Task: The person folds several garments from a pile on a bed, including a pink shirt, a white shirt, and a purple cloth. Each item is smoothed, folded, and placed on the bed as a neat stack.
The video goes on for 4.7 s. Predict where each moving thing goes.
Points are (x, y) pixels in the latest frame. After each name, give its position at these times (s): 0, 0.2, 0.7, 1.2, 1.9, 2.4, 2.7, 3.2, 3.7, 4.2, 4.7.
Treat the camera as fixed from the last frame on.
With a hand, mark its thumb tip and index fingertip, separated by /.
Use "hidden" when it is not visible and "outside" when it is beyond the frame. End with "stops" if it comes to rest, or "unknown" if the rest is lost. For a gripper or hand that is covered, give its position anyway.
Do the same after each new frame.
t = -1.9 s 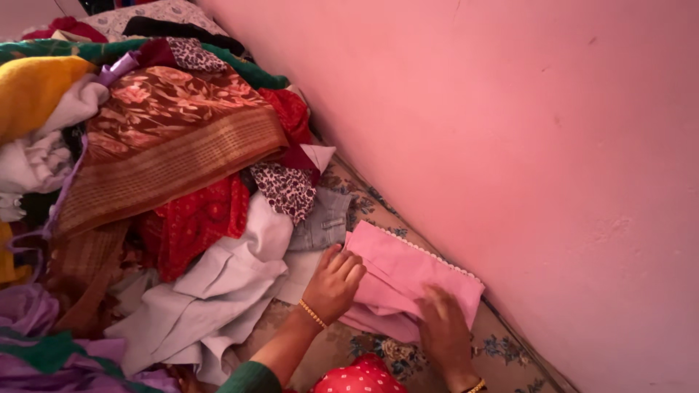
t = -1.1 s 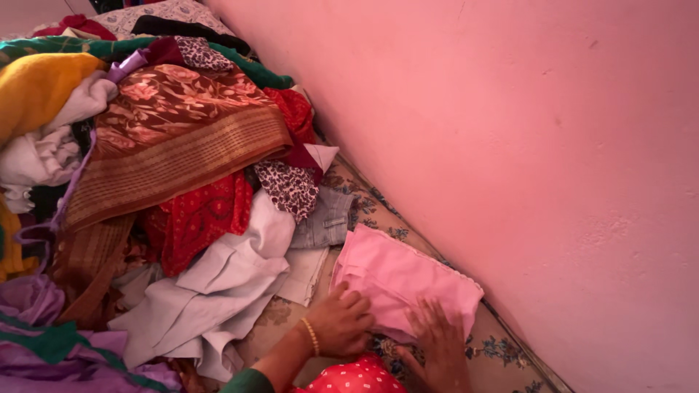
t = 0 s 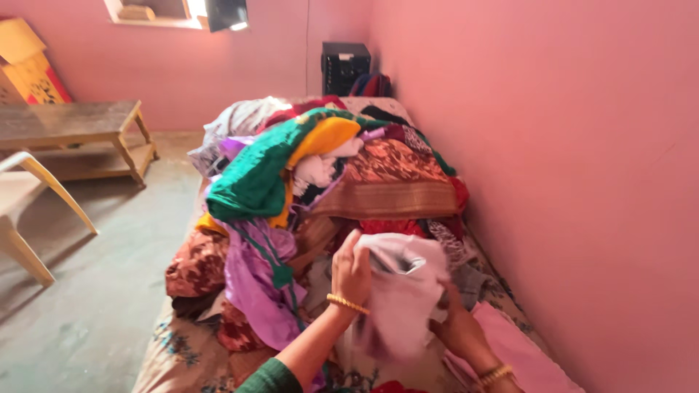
white collared shirt: (402, 289) (378, 292) (295, 314) (272, 325) (315, 284) (298, 280) (294, 276) (302, 265) (298, 281) (310, 229) (325, 137)
left hand: (364, 250)/(361, 236) (318, 214)/(324, 198) (182, 323)/(167, 314) (294, 378)/(285, 358) (235, 271)/(230, 283) (258, 345)/(263, 350) (252, 308)/(237, 318) (227, 241)/(209, 226) (240, 221)/(238, 220) (207, 96)/(203, 91) (207, 155)/(195, 128)
right hand: (433, 316)/(441, 284) (405, 288)/(408, 275) (348, 244)/(355, 213) (372, 343)/(384, 312) (460, 109)/(430, 109) (194, 238)/(190, 209) (349, 267)/(350, 264) (366, 246)/(374, 235) (342, 258)/(347, 258) (376, 132)/(378, 133) (392, 153)/(407, 122)

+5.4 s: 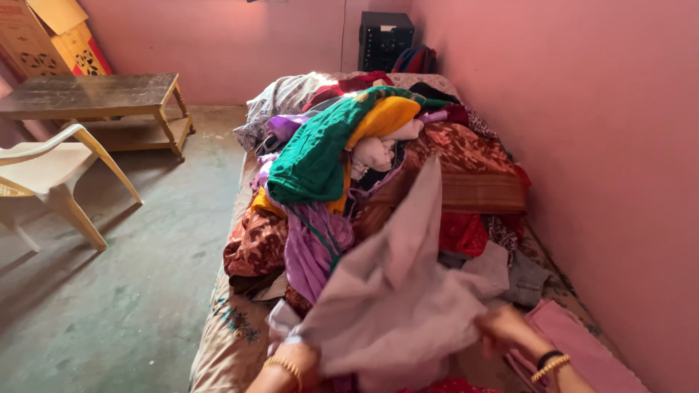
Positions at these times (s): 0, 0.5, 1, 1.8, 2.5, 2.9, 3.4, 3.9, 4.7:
white collared shirt: (393, 300) (400, 303) (379, 264) (353, 259) (346, 262) (348, 257) (338, 259) (342, 262) (356, 264)
left hand: (306, 375)/(305, 365) (380, 291)/(383, 279) (296, 194)/(316, 194) (254, 309)/(241, 284) (242, 345)/(256, 319) (263, 339)/(256, 326) (221, 356)/(215, 346) (304, 290)/(315, 287) (318, 327)/(298, 329)
right hand: (475, 318)/(479, 332) (441, 255)/(449, 258) (458, 130)/(450, 128) (496, 278)/(510, 270) (534, 253)/(540, 247) (403, 284)/(408, 265) (324, 358)/(341, 333) (332, 347)/(346, 294) (421, 274)/(414, 269)

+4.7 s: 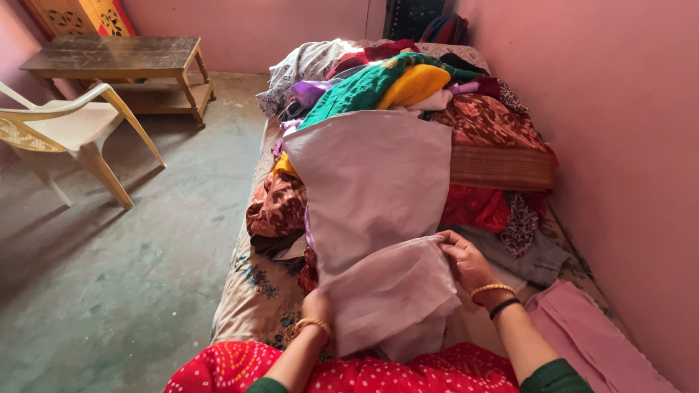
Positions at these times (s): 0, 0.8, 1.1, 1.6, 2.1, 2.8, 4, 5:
white collared shirt: (377, 235) (382, 244) (385, 249) (392, 256) (384, 281) (382, 281) (389, 248) (421, 299)
left hand: (337, 292)/(318, 293) (361, 314)/(352, 314) (362, 331)/(354, 329) (347, 309)/(355, 301) (337, 286)/(326, 283) (327, 256)/(305, 243) (445, 284)/(437, 253) (408, 283)/(412, 263)
right hand: (442, 247)/(435, 242) (459, 324)/(463, 317) (459, 328)/(455, 298) (517, 292)/(507, 279) (454, 261)/(457, 249) (442, 262)/(449, 250) (438, 244)/(427, 235) (484, 296)/(464, 270)

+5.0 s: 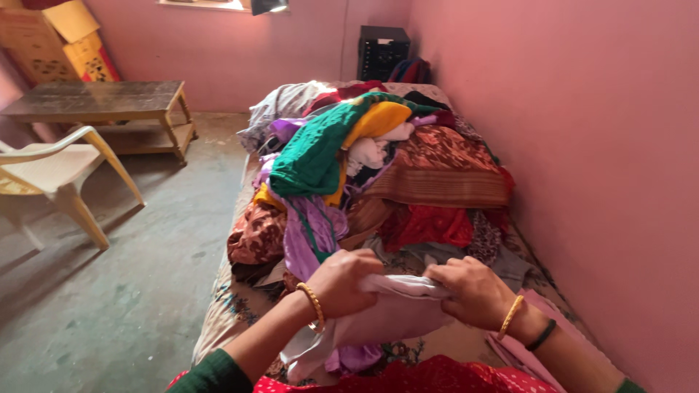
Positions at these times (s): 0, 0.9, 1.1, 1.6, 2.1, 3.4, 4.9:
white collared shirt: (388, 311) (617, 345) (621, 345) (614, 333) (537, 316) stops
white trousers with black cuffs: (368, 154) (368, 154) (368, 154) (368, 154) (368, 154) (368, 154) (388, 172)
green garment with gold motifs: (313, 153) (313, 153) (313, 153) (313, 153) (313, 153) (303, 140) (404, 207)
left hand: (373, 297)/(376, 277) (557, 293)/(554, 271) (562, 324)/(558, 289) (529, 316)/(533, 308) (574, 380)/(587, 351) (318, 306)/(309, 284) (266, 295)/(255, 295)
right hand: (444, 304)/(426, 282) (667, 376)/(670, 376) (629, 380)/(681, 390) (646, 378)/(665, 385) (579, 365)/(596, 336) (299, 187)/(292, 170) (393, 150)/(394, 152)

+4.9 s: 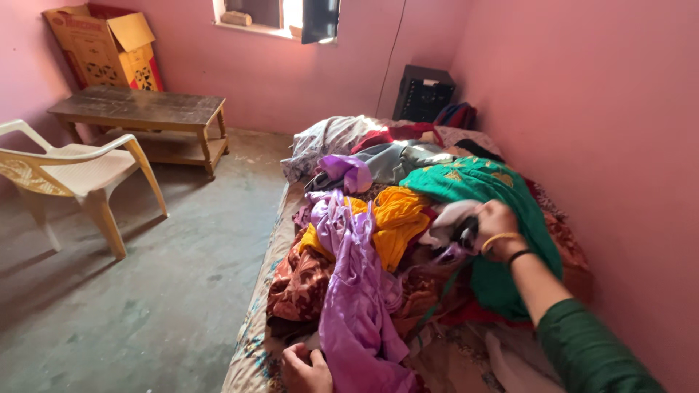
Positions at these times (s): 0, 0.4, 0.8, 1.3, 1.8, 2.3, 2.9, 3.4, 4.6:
white trousers with black cuffs: (457, 224) (494, 136) (459, 235) (462, 257) (479, 293) (515, 208) (550, 199) (523, 288) (505, 370)
left hand: (314, 349)/(302, 347) (348, 338)/(328, 324) (534, 327)/(465, 244) (484, 256)/(471, 209) (534, 156)/(532, 111) (502, 327)/(461, 258) outside/(490, 369) (297, 350)/(290, 284) outside
right hand: (477, 206)/(477, 208) (674, 65)/(640, 67) (602, 195)/(533, 174) outside (654, 203)/(653, 70) (675, 137)/outside outside outside (614, 308)/(614, 302)

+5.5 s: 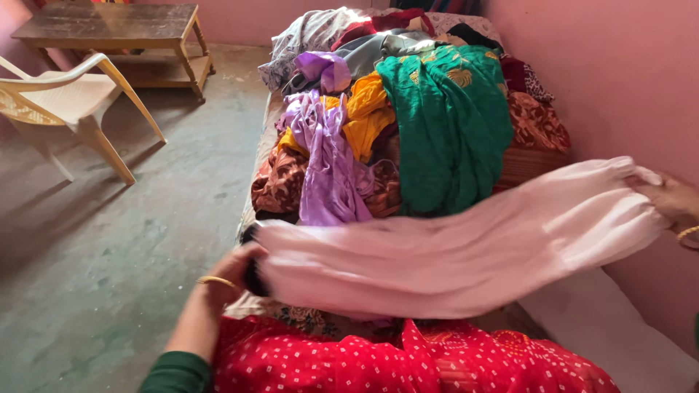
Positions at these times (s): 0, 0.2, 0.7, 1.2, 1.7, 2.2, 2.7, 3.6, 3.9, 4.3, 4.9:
white trousers with black cuffs: (459, 257) (420, 244) (392, 260) (377, 273) (387, 271) (385, 272) (355, 257) (370, 268) (373, 281) (367, 278) (369, 285)
left hand: (261, 253)/(271, 250) (203, 217)/(212, 223) (196, 242)/(186, 203) (216, 258)/(215, 257) (207, 254)/(208, 251) (201, 272)/(202, 249) (166, 239)/(167, 222) (335, 286)/(341, 269) (331, 303)/(326, 297) (330, 258)/(332, 247) (324, 249)/(314, 240)
right hand: (623, 176)/(611, 176) (617, 184)/(608, 188) (553, 199)/(563, 210) (482, 245)/(481, 235) (426, 335)/(427, 328) (379, 238)/(379, 230) (380, 199)/(381, 191) (390, 299)/(385, 280) (407, 320)/(400, 319) (460, 247)/(452, 238) (476, 258)/(495, 233)

